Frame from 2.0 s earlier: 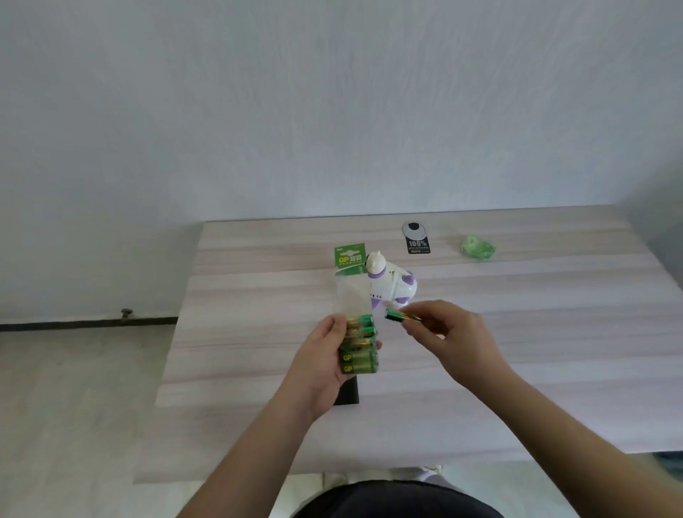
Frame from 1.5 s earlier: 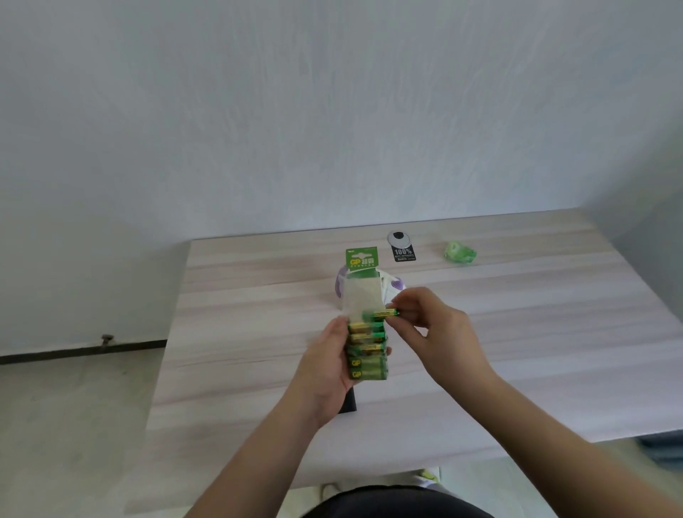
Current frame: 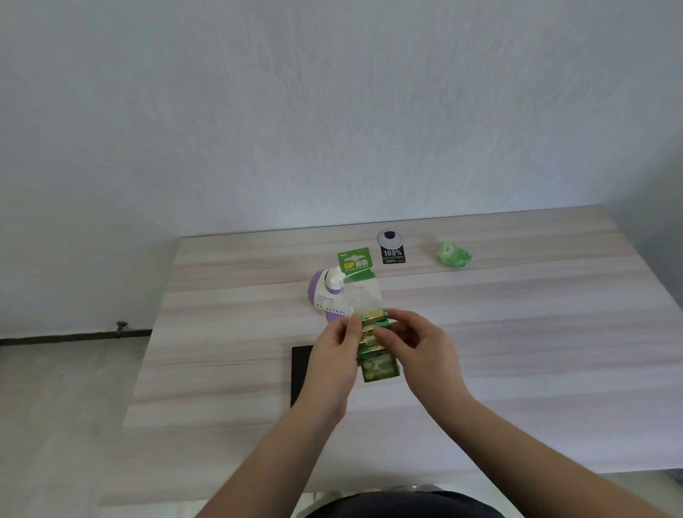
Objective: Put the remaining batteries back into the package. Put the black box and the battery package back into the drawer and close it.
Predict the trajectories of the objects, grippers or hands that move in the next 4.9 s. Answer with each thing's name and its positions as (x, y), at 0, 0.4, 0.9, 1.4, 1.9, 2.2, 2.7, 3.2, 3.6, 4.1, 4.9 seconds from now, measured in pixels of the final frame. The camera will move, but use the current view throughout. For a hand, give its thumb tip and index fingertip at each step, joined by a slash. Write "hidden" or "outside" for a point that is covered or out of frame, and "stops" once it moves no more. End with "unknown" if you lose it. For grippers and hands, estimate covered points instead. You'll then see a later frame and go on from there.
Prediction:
green and gold battery: (374, 316) (403, 304) (415, 305) (407, 316) (396, 330) (387, 335) hidden hidden hidden hidden hidden
green battery package: (368, 315) (393, 305) (407, 307) (402, 316) (391, 331) (382, 334) (376, 331) (365, 337) (369, 339) (386, 337) (358, 265)
flat black box: (302, 374) (302, 374) (302, 374) (302, 374) (302, 374) (302, 374) (302, 374) (303, 384) (293, 381) (294, 383) (272, 330)
left hand: (356, 314)/(370, 320) (388, 310)/(396, 314) (405, 311)/(410, 315) (398, 319)/(402, 322) (384, 331)/(387, 336) (376, 336)/(379, 342) (299, 366)/(294, 366) (319, 377)/(287, 366) (308, 378)/(290, 369) (309, 364)/(298, 361) (253, 306)/(256, 285)
right hand: (376, 329)/(380, 313) (415, 313)/(411, 296) (430, 305)/(425, 302) (409, 317)/(407, 321) (397, 337)/(394, 334) (388, 342)/(386, 339) (378, 339)/(378, 337) (370, 344)/(366, 343) (374, 345)/(369, 343) (390, 339)/(385, 340) (363, 254)/(359, 268)

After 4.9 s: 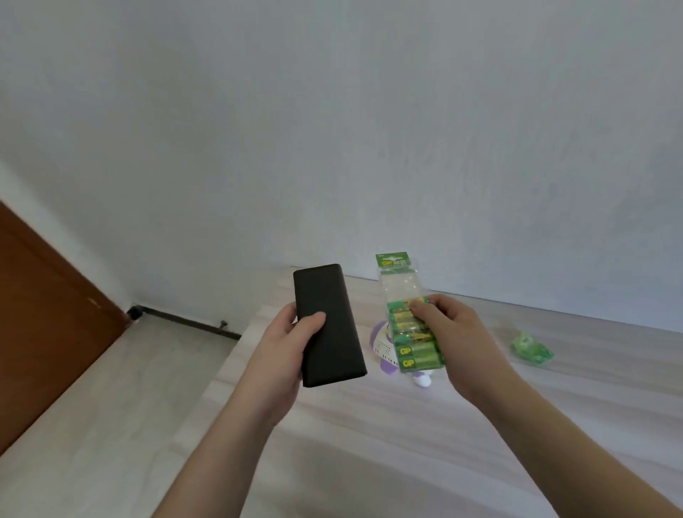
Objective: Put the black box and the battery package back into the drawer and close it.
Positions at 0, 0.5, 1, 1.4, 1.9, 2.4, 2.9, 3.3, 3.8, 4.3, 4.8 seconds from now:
green battery package: (408, 311) (230, 304) outside outside outside outside outside outside outside hidden hidden
flat black box: (329, 325) (82, 364) outside outside outside outside outside outside hidden hidden hidden
left hand: (323, 314)/(329, 302) (109, 335)/(121, 316) outside outside outside outside outside outside unknown
right hand: (413, 303)/(408, 314) (232, 293)/(228, 303) outside outside outside outside outside outside outside unknown

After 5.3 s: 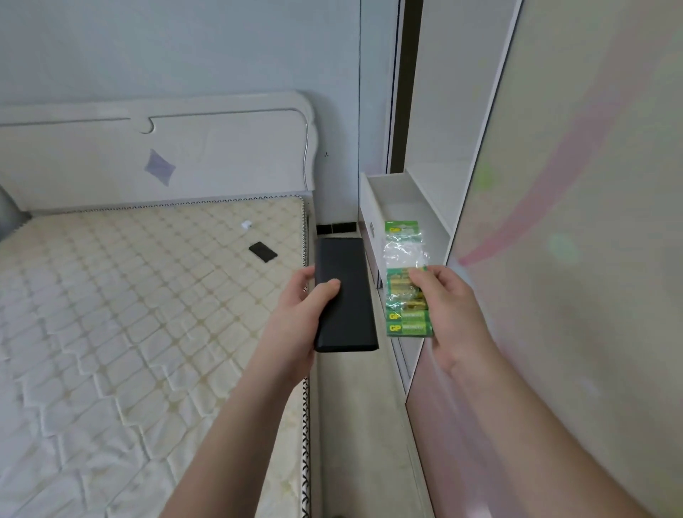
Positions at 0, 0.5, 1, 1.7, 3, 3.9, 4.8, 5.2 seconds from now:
green battery package: (407, 278) (364, 166) (364, 121) (385, 93) (403, 108) (411, 159) (422, 206) (421, 205)
flat black box: (344, 295) (305, 153) (330, 99) (355, 69) (394, 98) (406, 150) (415, 187) (415, 187)
left hand: (337, 280)/(338, 268) (313, 169)/(315, 165) (328, 116)/(331, 114) (367, 100)/(372, 100) (409, 161)/(418, 163) (402, 207)/(407, 211) (409, 233)/(412, 235) (412, 234)/(414, 234)
right hand: (405, 271)/(407, 277) (368, 167)/(366, 170) (365, 121)/(363, 125) (396, 106)/(395, 110) (422, 169)/(416, 166) (411, 217)/(410, 218) (421, 250)/(422, 259) (420, 251)/(424, 260)

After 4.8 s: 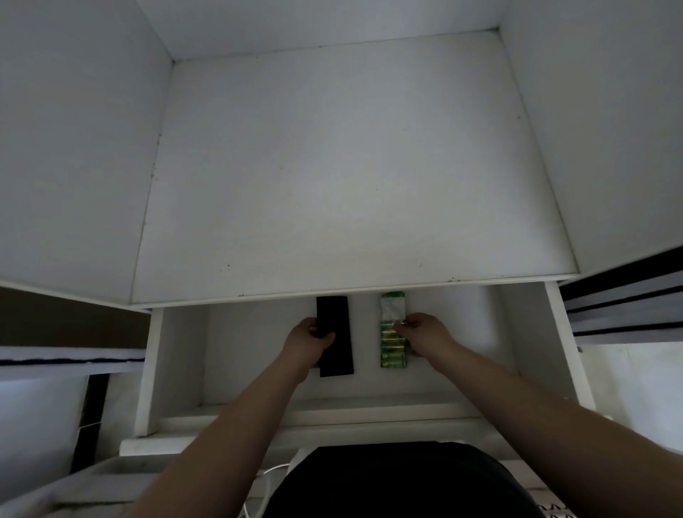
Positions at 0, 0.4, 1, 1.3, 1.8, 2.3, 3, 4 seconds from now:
green battery package: (394, 329) (387, 330) (369, 346) (369, 346) (369, 346) (369, 346) hidden hidden
flat black box: (335, 335) (330, 333) (312, 348) (312, 348) (312, 348) (312, 348) hidden hidden
white drawer: (363, 363) (363, 363) (363, 363) (363, 363) (353, 353) (345, 321) (343, 302) (341, 300)
left hand: (334, 335)/(326, 326) (332, 329)/(316, 319) (321, 326)/(314, 317) (333, 378)/(338, 364) (316, 437)/(323, 411) (294, 399)/(290, 400) (292, 358)/(293, 314) (316, 345)/(310, 319)
right hand: (394, 325)/(401, 325) (394, 328)/(406, 323) (405, 329)/(410, 325) (394, 371)/(395, 372) (380, 433)/(388, 409) (379, 411)/(381, 390) (398, 351)/(402, 306) (399, 323)/(399, 295)

